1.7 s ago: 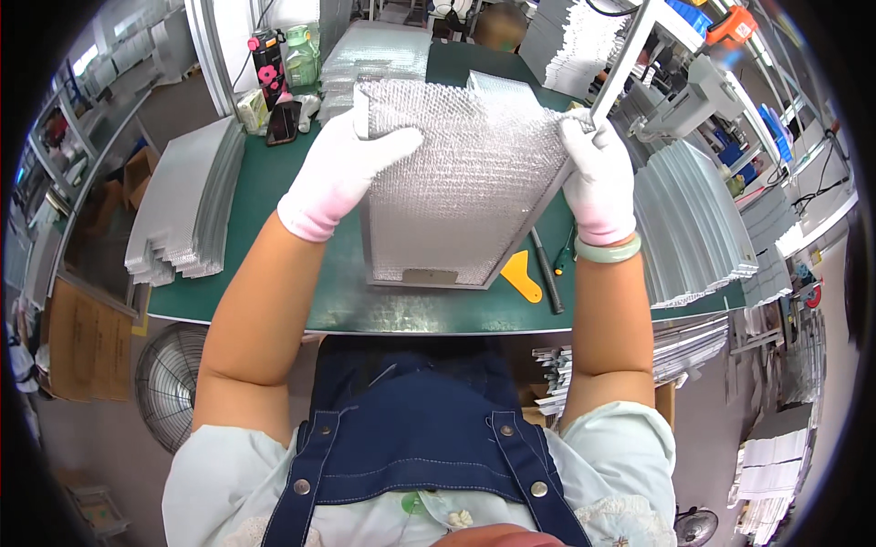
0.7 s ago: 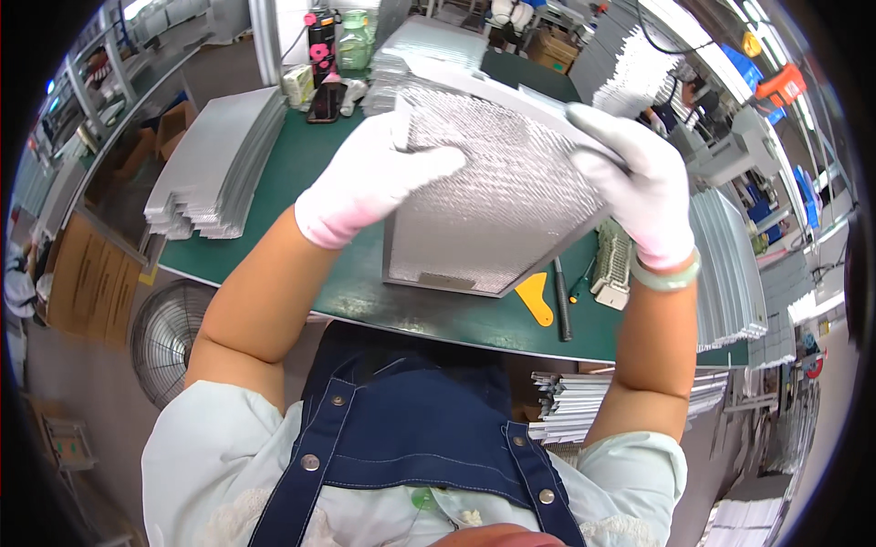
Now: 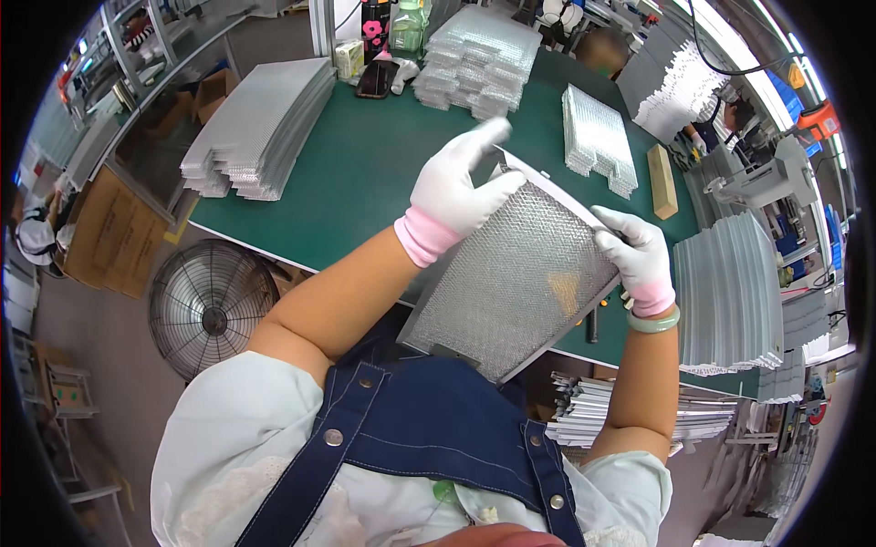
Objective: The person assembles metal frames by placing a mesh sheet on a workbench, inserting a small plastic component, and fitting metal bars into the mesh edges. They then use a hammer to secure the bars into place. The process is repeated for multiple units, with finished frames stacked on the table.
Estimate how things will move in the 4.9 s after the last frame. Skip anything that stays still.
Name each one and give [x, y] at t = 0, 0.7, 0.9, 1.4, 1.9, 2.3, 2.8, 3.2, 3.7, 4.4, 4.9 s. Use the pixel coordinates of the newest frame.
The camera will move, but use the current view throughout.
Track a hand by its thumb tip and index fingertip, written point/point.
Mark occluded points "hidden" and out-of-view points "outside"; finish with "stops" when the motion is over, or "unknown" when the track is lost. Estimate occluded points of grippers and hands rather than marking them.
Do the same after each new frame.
metal-framed mesh panel: [513, 276] [520, 279] [518, 279] [500, 285] [581, 240] [509, 195] [524, 196] [521, 198] [515, 196] [526, 193] [532, 198]
yellow-tipped hammer: [591, 323] [591, 323] [591, 323] [591, 323] [591, 323] [591, 323] [592, 262] [654, 296] [635, 298] [594, 317] [594, 317]
gray auto-feed power screwdriver: [769, 178] [769, 178] [769, 178] [769, 178] [769, 178] [769, 178] [769, 178] [769, 178] [769, 178] [759, 128] [741, 222]
left hand: [514, 179]/[504, 140] [522, 200]/[527, 158] [520, 202]/[520, 164] [516, 214]/[510, 169] [571, 194]/[585, 120] [577, 314]/[572, 255] [579, 300]/[577, 265] [581, 301]/[577, 267] [578, 299]/[573, 266] [580, 299]/[585, 263] [606, 294]/[593, 272]
right hand: [596, 238]/[593, 211] [608, 258]/[608, 230] [600, 257]/[600, 228] [571, 230]/[578, 215] [660, 239]/[675, 224] [540, 308]/[547, 296] [584, 279]/[597, 285] [658, 332]/[668, 300] [651, 339]/[654, 297] [799, 99]/[793, 98] unknown

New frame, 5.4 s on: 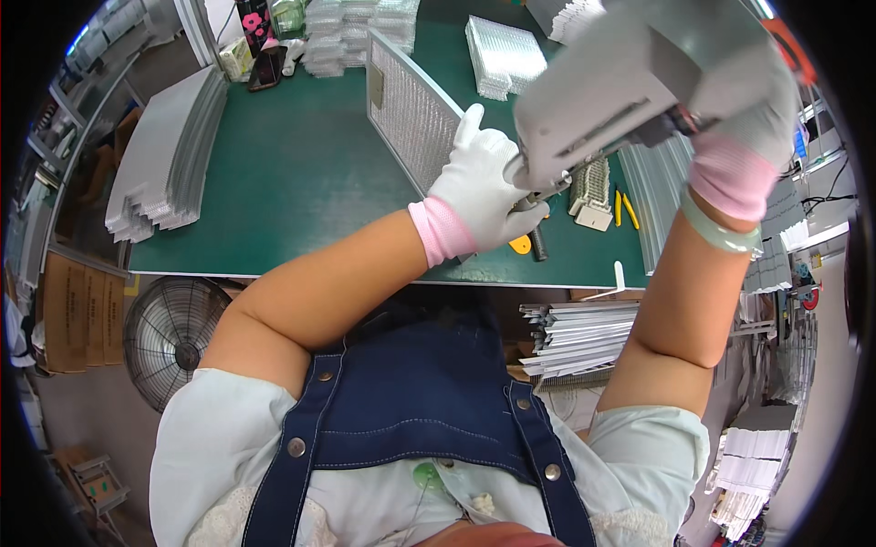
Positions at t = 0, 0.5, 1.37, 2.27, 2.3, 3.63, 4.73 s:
metal-framed mesh panel: [430, 133] [439, 134] [444, 153] [483, 258] [486, 275] [501, 268] [500, 278]
gray auto-feed power screwdriver: [643, 85] [602, 75] [639, 83] [641, 116] [625, 115] hidden [578, 126]
left hand: [542, 214]/[544, 185] [545, 204]/[552, 169] [526, 221]/[511, 211] [456, 208]/[445, 187] [455, 254]/[450, 235] [488, 236]/[477, 224] [483, 252]/[513, 221]
right hand: [755, 32]/outside [661, 13]/outside [731, 58]/[719, 39] [694, 89]/[696, 92] [680, 86]/[686, 92] unknown

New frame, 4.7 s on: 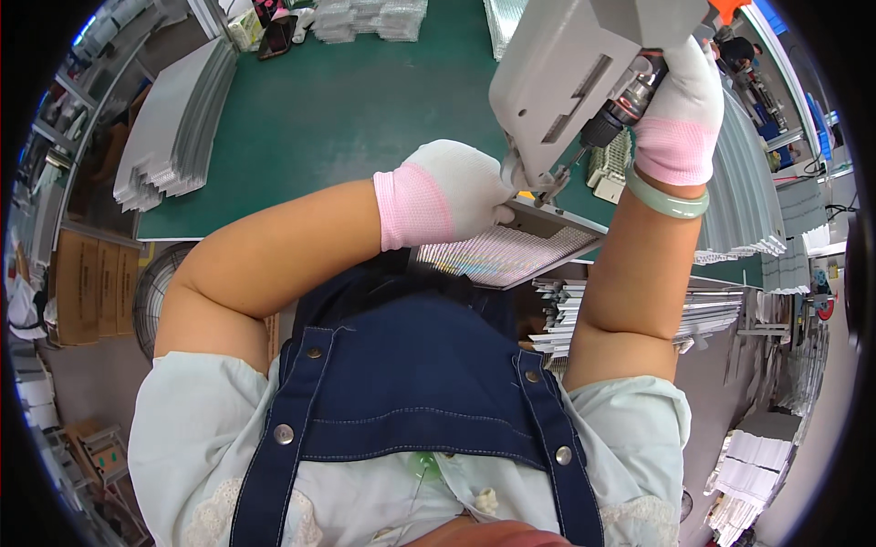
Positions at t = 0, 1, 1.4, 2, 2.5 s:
metal-framed mesh panel: [504, 243] [288, 119] [298, 116] [307, 116] [371, 158]
yellow-tipped hammer: [515, 151] [515, 151] [522, 145] outside [494, 129]
gray auto-feed power screwdriver: [582, 75] outside stops
left hand: [486, 215]/[519, 184] [188, 175]/[188, 153] [244, 175]/[244, 157] [251, 180]/[249, 165] [402, 265]/[411, 203]
right hand: [667, 15]/outside [668, 53]/[695, 57] [529, 166]/[540, 169] [528, 37]/outside [507, 169]/[509, 151]

